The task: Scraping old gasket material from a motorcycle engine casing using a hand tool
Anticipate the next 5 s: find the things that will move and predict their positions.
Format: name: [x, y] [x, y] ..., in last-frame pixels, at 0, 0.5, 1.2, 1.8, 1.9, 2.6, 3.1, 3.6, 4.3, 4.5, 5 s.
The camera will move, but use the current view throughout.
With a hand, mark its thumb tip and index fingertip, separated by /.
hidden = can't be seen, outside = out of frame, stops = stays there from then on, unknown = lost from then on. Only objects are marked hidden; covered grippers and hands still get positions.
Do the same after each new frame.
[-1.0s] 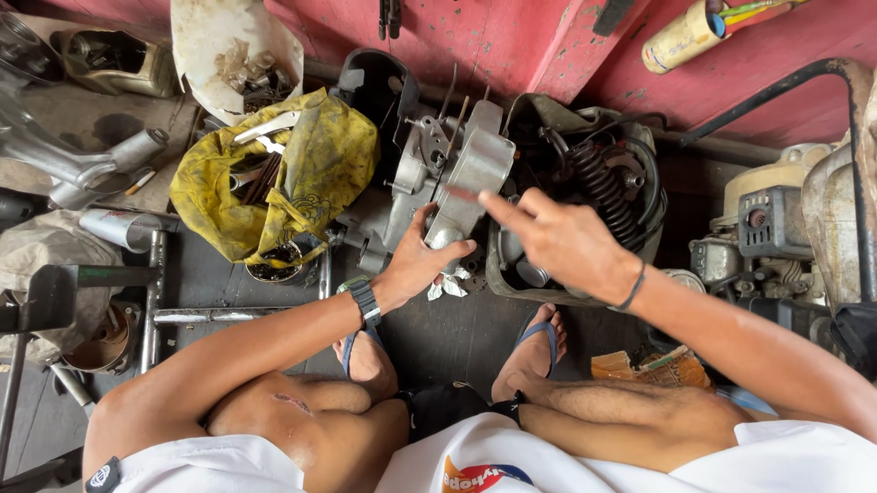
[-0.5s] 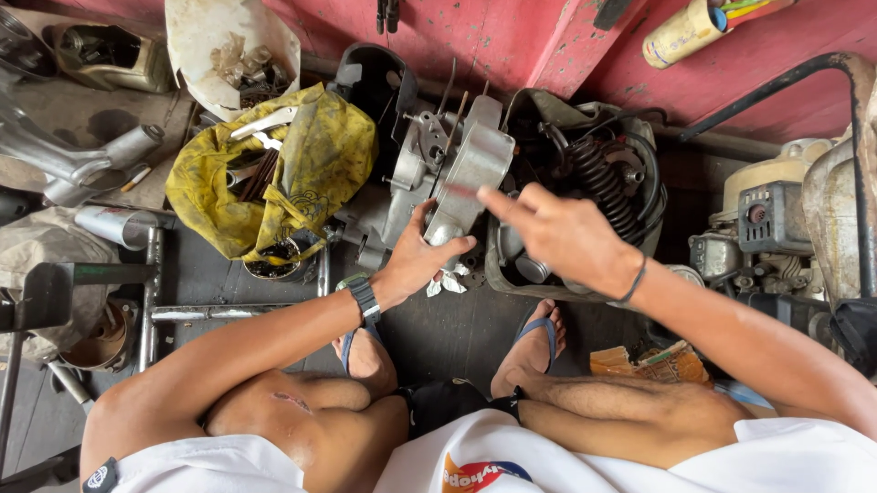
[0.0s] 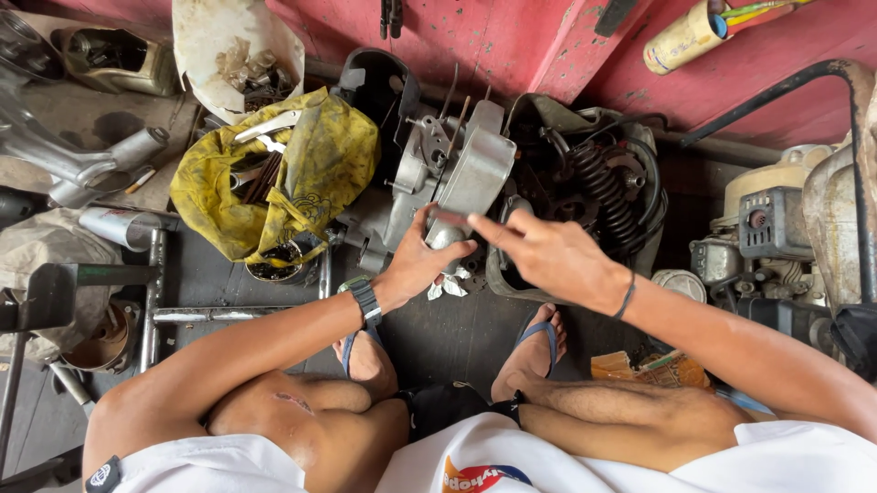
reddish-brown flat scraping tool: [455, 219] [475, 181] [455, 220] [472, 190] [452, 222] [457, 213] [464, 207] [473, 191] [483, 185] [469, 209] [472, 209]
right hand: [519, 237]/[476, 212] [532, 220]/[485, 189] [517, 245]/[469, 220] [527, 224]/[481, 195] [518, 240]/[472, 216] [523, 231]/[476, 206] [522, 236]/[476, 207] [526, 224]/[486, 194] [534, 224]/[490, 196] [529, 232]/[485, 206] [527, 238]/[485, 209]

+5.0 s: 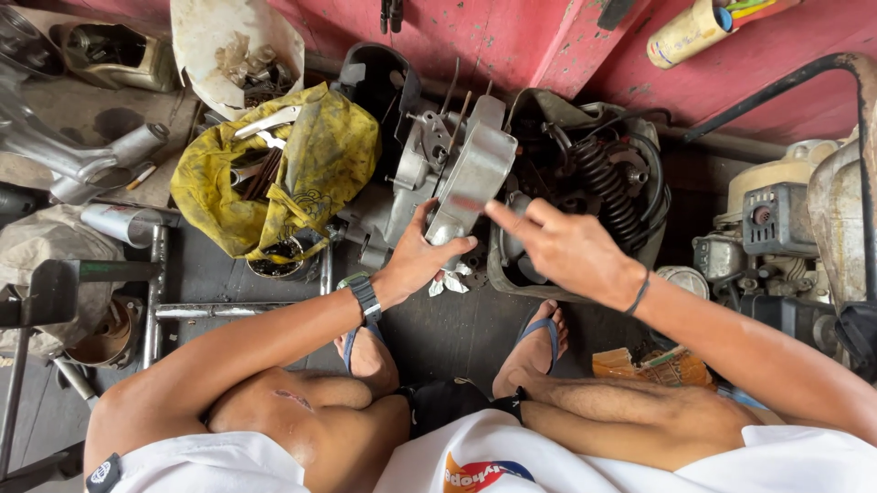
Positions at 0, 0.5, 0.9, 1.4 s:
reddish-brown flat scraping tool: [473, 204] [485, 182] [483, 190] [477, 168]
right hand: [528, 234]/[487, 204] [539, 216]/[497, 187] [540, 220]/[490, 199] [538, 196]/[493, 172]

